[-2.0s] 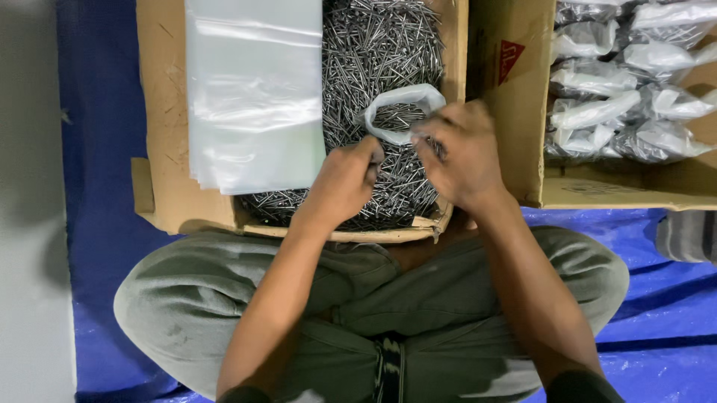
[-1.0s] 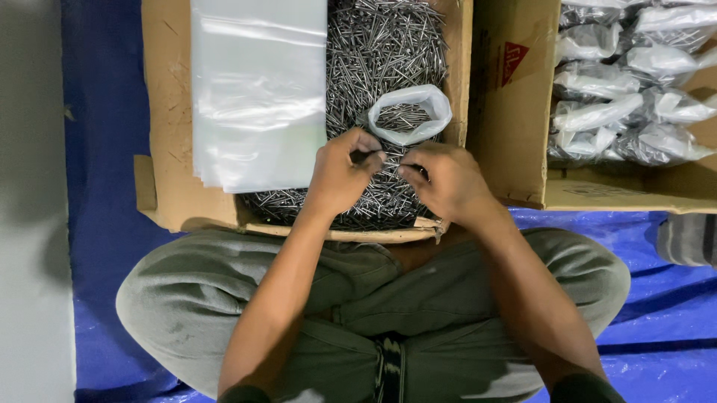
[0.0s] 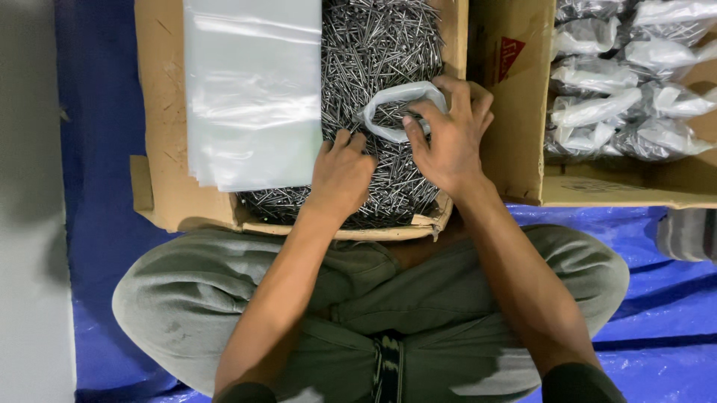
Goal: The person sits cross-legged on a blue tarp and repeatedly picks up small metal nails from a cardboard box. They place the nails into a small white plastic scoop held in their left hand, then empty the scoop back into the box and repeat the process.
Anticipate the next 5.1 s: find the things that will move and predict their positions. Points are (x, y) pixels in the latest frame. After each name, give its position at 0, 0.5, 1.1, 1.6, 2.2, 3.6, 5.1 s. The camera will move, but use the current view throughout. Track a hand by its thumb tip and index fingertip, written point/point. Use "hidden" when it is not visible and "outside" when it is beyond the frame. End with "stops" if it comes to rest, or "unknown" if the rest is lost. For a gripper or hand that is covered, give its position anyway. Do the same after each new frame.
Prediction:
left hand: (358, 187)/(367, 171) (373, 176)/(382, 172) (384, 166)/(392, 155) (382, 164)/(388, 151) (352, 150)/(376, 114) (359, 205)/(369, 185) (384, 182)/(386, 182)
right hand: (411, 121)/(415, 114) (400, 150)/(397, 147) (398, 158)/(391, 155) (395, 169)/(391, 161) (419, 124)/(428, 123) (425, 148)/(427, 130) (400, 172)/(396, 163)

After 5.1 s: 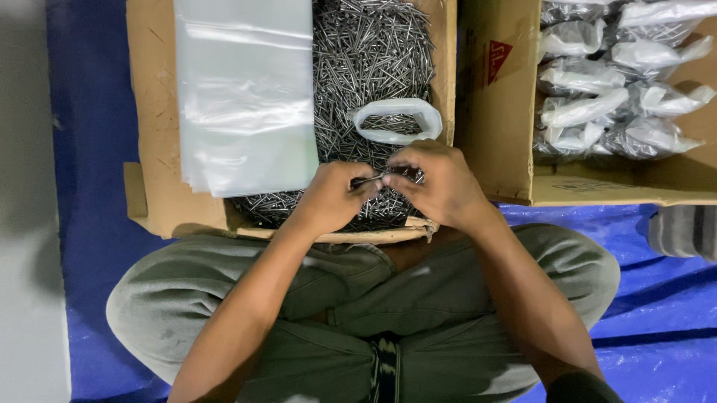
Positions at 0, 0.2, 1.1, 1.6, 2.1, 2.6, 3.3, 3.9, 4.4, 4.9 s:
pinch of metal nails: (376, 179) (379, 186) (381, 162) (402, 118) hidden hidden hidden hidden hidden hidden
left hand: (378, 185)/(380, 185) (383, 191)/(387, 191) (376, 168)/(380, 159) (371, 202)/(380, 177) (350, 192)/(351, 187) (365, 213)/(363, 197) (371, 168)/(382, 176) (357, 156)/(375, 159) (359, 153)/(367, 150) (372, 158)/(384, 147)
right hand: (393, 176)/(389, 166) (390, 185)/(391, 178) (388, 166)/(385, 161) (409, 122)/(414, 122) (404, 125)/(412, 115) (401, 129)/(409, 118) (383, 181)/(380, 145) (373, 203)/(365, 155) (377, 187)/(374, 157) (370, 199)/(378, 155)

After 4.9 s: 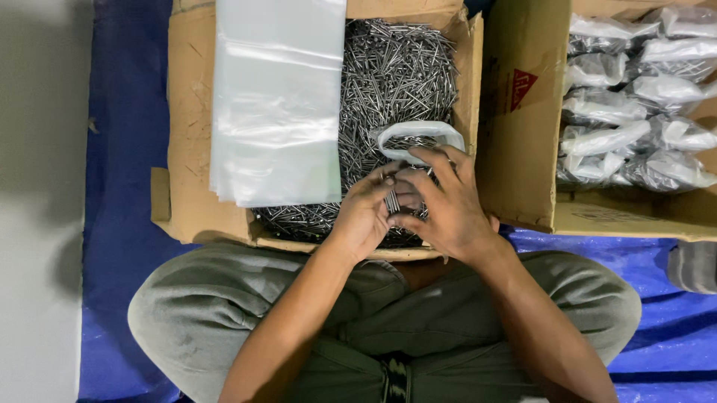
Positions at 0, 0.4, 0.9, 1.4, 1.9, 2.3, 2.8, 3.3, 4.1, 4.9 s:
left hand: (394, 178)/(406, 168) (387, 174)/(392, 149) (382, 186)/(392, 165) (388, 183)/(398, 167) (385, 176)/(391, 155) (385, 182)/(395, 164) (391, 186)/(405, 178) (382, 179)/(398, 162) (375, 169)/(400, 130) (376, 198)/(392, 188)
right hand: (390, 219)/(401, 176) (394, 201)/(400, 195) (435, 164)/(441, 157) (423, 153)/(416, 137) (393, 198)/(393, 189) (441, 156)/(445, 158) (431, 148)/(434, 141) (398, 193)/(399, 188) (416, 178)/(419, 174) (436, 154)/(440, 136)

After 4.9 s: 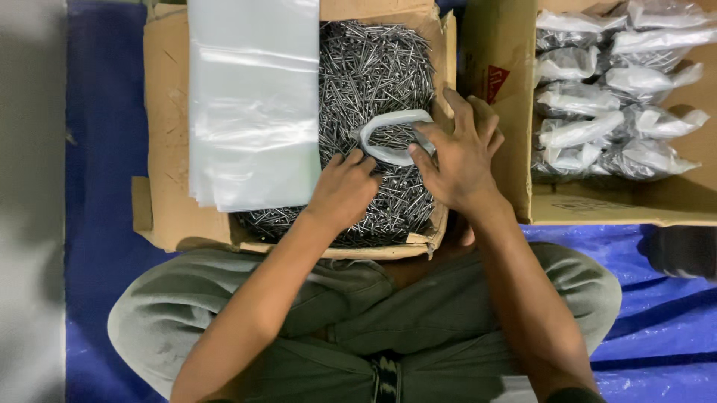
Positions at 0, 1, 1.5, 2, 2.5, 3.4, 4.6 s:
pinch of metal nails: hidden hidden (386, 188) (390, 182) (392, 181) (418, 137) hidden
left hand: (359, 196)/(375, 186) (371, 187)/(379, 195) (395, 202)/(399, 199) (395, 200)/(400, 190) (394, 199)/(397, 189) (386, 203)/(391, 192) (356, 154)/(374, 138)
right hand: (414, 150)/(417, 132) (413, 157)/(410, 145) (391, 191)/(386, 180) (389, 170)/(390, 167) (396, 178)/(393, 167) (423, 143)/(430, 138) (409, 153)/(414, 142)

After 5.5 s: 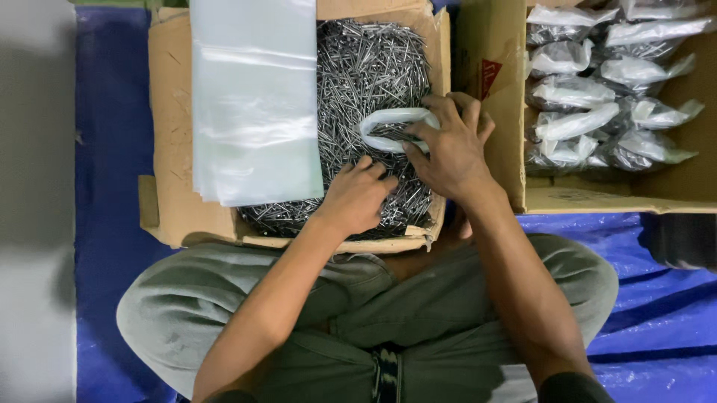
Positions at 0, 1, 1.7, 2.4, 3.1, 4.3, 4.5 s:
left hand: (377, 209)/(393, 187) (372, 195)/(391, 181) (373, 186)/(372, 175) (372, 183)/(375, 170) (372, 173)/(376, 164) stops
right hand: (408, 146)/(411, 134) (409, 149)/(413, 135) (392, 181)/(389, 172) (400, 177)/(401, 168) (400, 172)/(395, 160) (396, 180)/(396, 171) (396, 179)/(396, 171)

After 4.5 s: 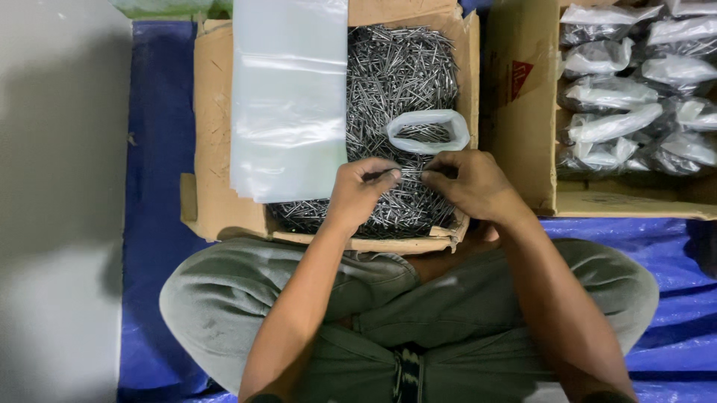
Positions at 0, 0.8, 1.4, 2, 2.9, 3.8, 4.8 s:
pinch of metal nails: (410, 171) (437, 133) hidden hidden hidden hidden hidden
left hand: (398, 173)/(399, 164) (401, 173)/(401, 163) (418, 201)/(421, 193) (436, 211)/(421, 187) (441, 220)/(429, 191) (428, 197)/(420, 188) (400, 195)/(405, 206)
right hand: (423, 178)/(422, 171) (446, 140)/(453, 134) (437, 144)/(444, 125) (436, 144)/(444, 127) (445, 144)/(452, 131) (444, 149)/(451, 139) (414, 190)/(414, 187)

